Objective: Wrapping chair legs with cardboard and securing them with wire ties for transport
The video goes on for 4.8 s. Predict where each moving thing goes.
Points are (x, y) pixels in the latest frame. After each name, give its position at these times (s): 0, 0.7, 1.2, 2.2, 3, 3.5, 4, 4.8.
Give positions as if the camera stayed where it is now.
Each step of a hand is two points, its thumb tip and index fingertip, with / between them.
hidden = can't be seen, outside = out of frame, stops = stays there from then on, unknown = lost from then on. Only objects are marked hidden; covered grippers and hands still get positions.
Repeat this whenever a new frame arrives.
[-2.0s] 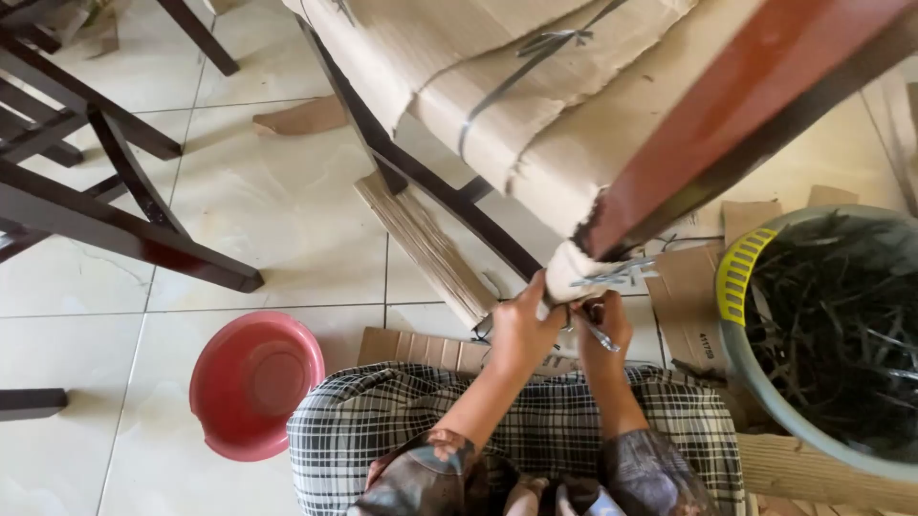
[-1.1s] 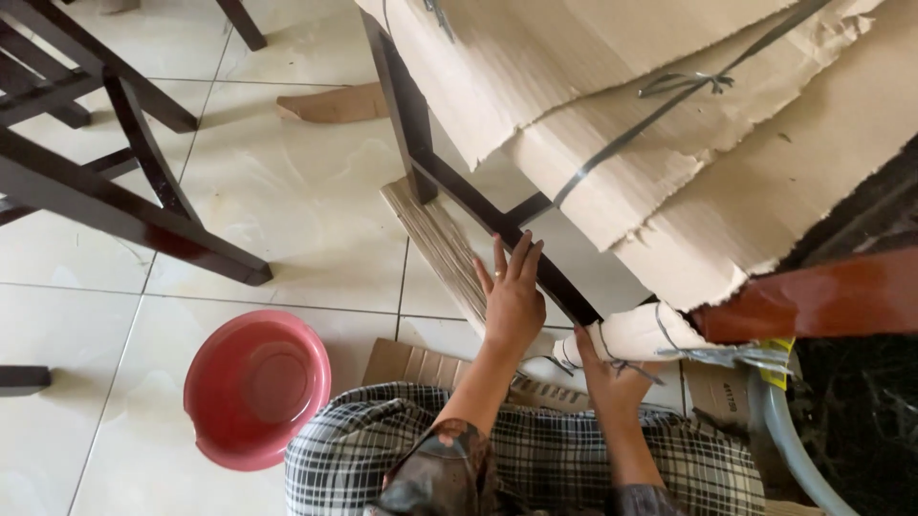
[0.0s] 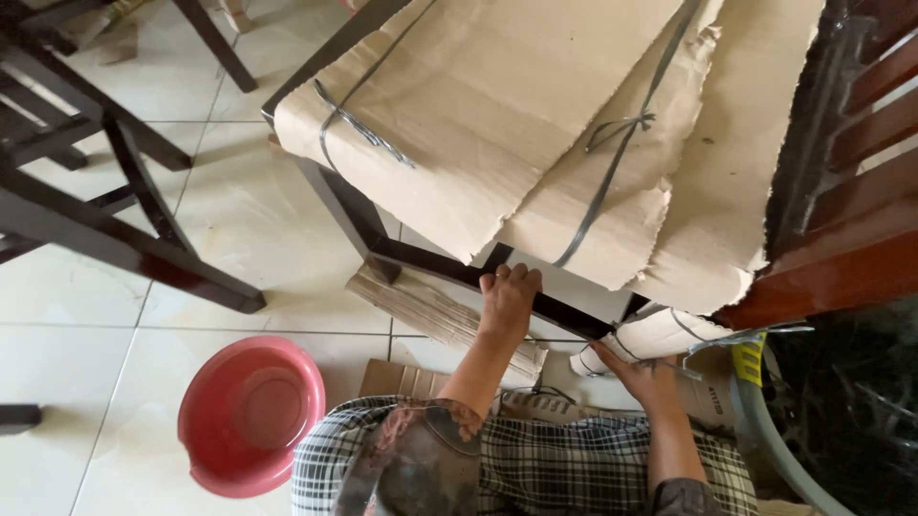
dark wooden chair with cardboard-covered seat: (574, 129) (560, 150) (576, 161) (576, 182) (574, 168) (611, 167) (582, 172) (586, 162)
long creased cardboard piece: (442, 318) (442, 318) (442, 318) (442, 318) (454, 342) (416, 358) (428, 354) (349, 402)
dark grey plastic tie: hidden hidden hidden (593, 341) (593, 341) (585, 326) (587, 322) (526, 316)
left hand: (530, 295)/(532, 298) (547, 298)/(553, 299) (567, 312)/(578, 300) (425, 306)/(392, 288) (420, 306)/(401, 277) (428, 299)/(409, 263) (420, 314)/(408, 276) (492, 384)/(478, 314)
right hand: (579, 350)/(604, 332) (612, 335)/(641, 327) (644, 302)/(672, 301) (523, 384)/(529, 345) (530, 369)/(526, 354) (555, 360)/(545, 359) (558, 355)/(550, 352) (495, 353)/(480, 351)

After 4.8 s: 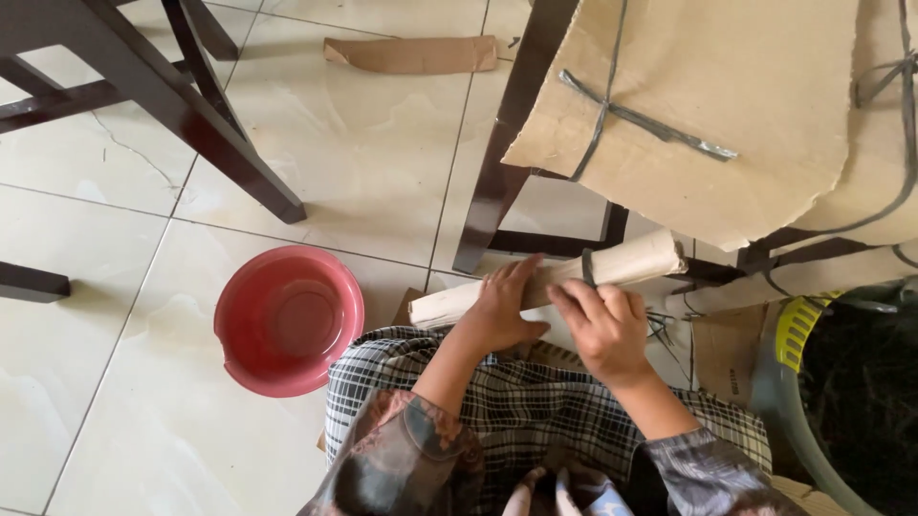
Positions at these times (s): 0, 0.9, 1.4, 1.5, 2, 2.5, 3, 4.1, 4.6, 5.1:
long creased cardboard piece: (548, 281) (507, 243) (495, 243) (494, 243) (481, 237) (475, 219) (473, 217) (485, 207) (468, 211) (482, 216)
dark grey plastic tie: (588, 267) (621, 198) (463, 212) (461, 208) (456, 228) (525, 253) (551, 262) (561, 210) (537, 193) (516, 187)
left hand: (546, 326)/(541, 256) (507, 296)/(499, 252) (479, 243)/(474, 235) (475, 239)/(469, 232) (455, 233)/(451, 226) (451, 225)/(444, 223) (450, 223)/(446, 218) (509, 233)/(459, 207) (502, 251)/(442, 167) (444, 186)/(434, 149)
right hand: (569, 293)/(550, 289) (501, 278)/(526, 246) (514, 251)/(531, 239) (512, 257)/(518, 229) (508, 266)/(533, 249) (545, 232)/(575, 226) (615, 306)/(616, 307) (598, 252)/(584, 253) (576, 232)/(566, 237) (564, 236)/(551, 231)

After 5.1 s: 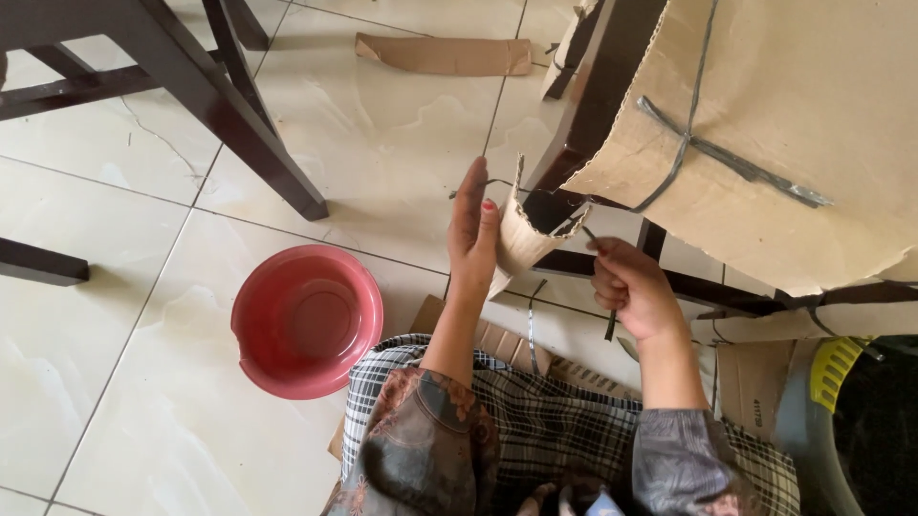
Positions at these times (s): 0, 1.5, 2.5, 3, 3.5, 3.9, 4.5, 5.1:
long creased cardboard piece: (528, 236) (544, 212) stops
dark grey plastic tie: (552, 201) (527, 234) (556, 247) (558, 239) (559, 234) (539, 227) stops
left hand: (486, 201)/(477, 161) (538, 266)/(573, 285) (546, 224)/(549, 236) (550, 237)/(565, 238) (547, 226)/(542, 238) (537, 249)/(528, 219) (547, 239)/(526, 219) (525, 250)/(501, 239)
right hand: (601, 256)/(588, 251) (555, 249)/(556, 255) (538, 265)/(549, 270) (541, 255)/(551, 259) (553, 241)/(554, 249) (541, 235)/(546, 237) (558, 249)/(557, 249) (561, 254)/(565, 264)

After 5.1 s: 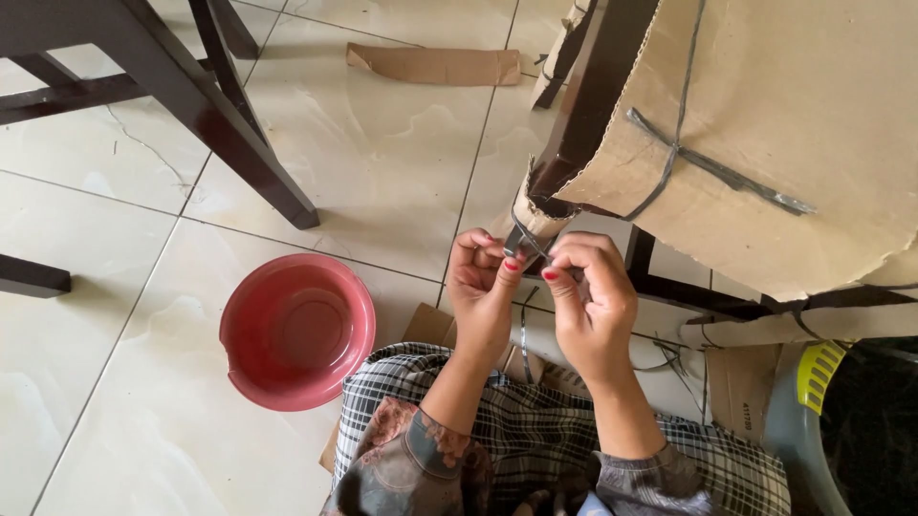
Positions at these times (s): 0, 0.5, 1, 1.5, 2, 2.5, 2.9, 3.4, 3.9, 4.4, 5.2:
dark grey plastic tie: (528, 238) (525, 235) (523, 226) (536, 237) (546, 247) (556, 229) (541, 230) (531, 233) stops
left hand: (512, 255)/(490, 244) (483, 218)/(460, 238) (520, 231)/(509, 219) (551, 245)/(543, 257) (549, 237)/(553, 238) (542, 238)/(543, 244) (541, 234)/(524, 234) (532, 248)/(522, 238) (532, 248)/(491, 197) (537, 261)/(479, 232) (518, 237)/(477, 254)
right hand: (548, 258)/(552, 267) (546, 265)/(553, 279) (550, 237)/(552, 250) (555, 229)/(551, 243) (550, 263)/(557, 273) (554, 242)/(554, 245) (559, 238)/(551, 248) (552, 229)/(541, 234) (543, 246)/(546, 247) (538, 245)/(542, 249) (566, 239)/(579, 241)

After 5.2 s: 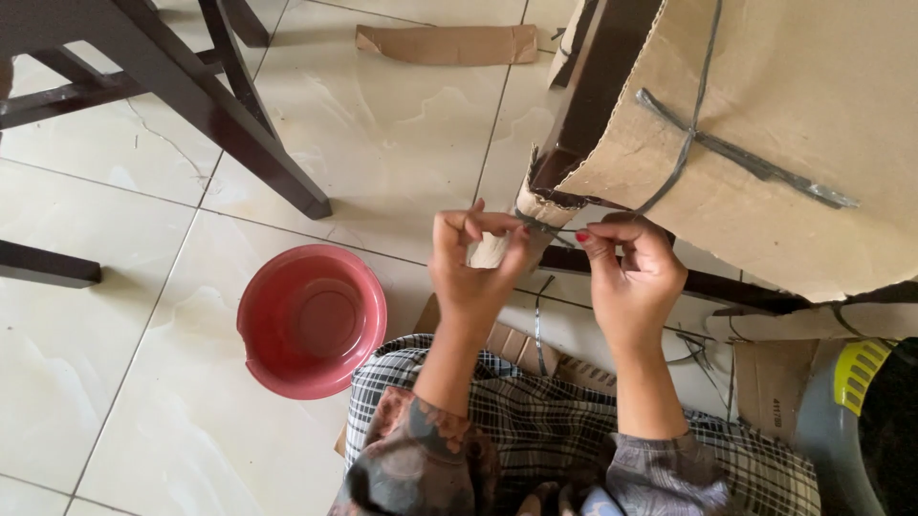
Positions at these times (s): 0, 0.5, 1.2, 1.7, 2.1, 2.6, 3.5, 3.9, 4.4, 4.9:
long creased cardboard piece: (524, 222) (526, 228) (526, 228) (524, 243) stops
short dark plastic tie: (663, 355) (663, 355) (663, 355) (663, 355) (663, 355) (664, 339) (658, 331) (628, 348) (635, 361) (635, 361)
left hand: (526, 227)/(481, 246) (507, 273)/(495, 222) (533, 258)/(496, 230) (532, 308)/(477, 263) (600, 403)/(588, 351) (586, 409)/(585, 371) (643, 342)/(651, 333) (614, 351)/(614, 354) (666, 413)/(687, 387) (764, 470)/(754, 434)
right hand: (578, 229)/(592, 231) (516, 270)/(534, 256) (542, 332)/(553, 322) (573, 349)/(585, 345) (663, 379)/(671, 380) (658, 352)/(667, 353) (677, 310)/(677, 312) (642, 328)/(634, 330) (695, 380)/(687, 365) (861, 442)/(882, 442)

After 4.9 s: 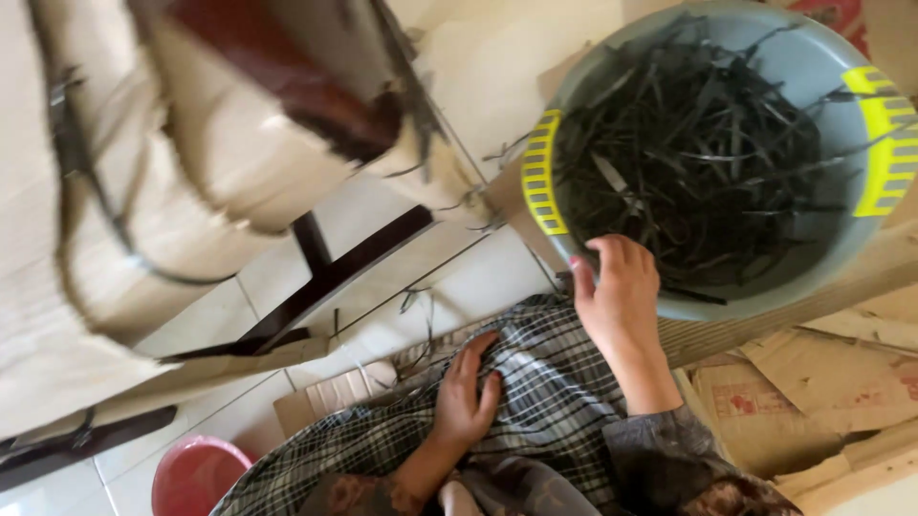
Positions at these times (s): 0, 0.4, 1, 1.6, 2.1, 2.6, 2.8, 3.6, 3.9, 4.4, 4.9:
long dark plastic tie: (674, 294) (620, 259) (566, 273) (330, 391) (251, 406) (234, 409) (226, 378) (224, 405) (159, 360) (166, 371) (198, 415)
left hand: (496, 372)/(495, 333) (500, 369)/(495, 332) (497, 370)/(485, 327) (339, 405)/(342, 391) (278, 399)/(291, 385) (215, 413)/(226, 415) (197, 411)/(208, 409) (173, 406)/(176, 386) (158, 393)/(156, 373) (180, 381)/(184, 373) (232, 417)/(239, 417)
right hand: (578, 260)/(591, 246) (594, 252)/(605, 303) (560, 281)/(553, 273) (383, 369)/(363, 372) (283, 394)/(238, 379) (304, 380)/(298, 381) (327, 335)/(327, 331) (289, 272)/(293, 285) (250, 308)/(252, 308) (250, 324)/(244, 315) (252, 376)/(254, 357)

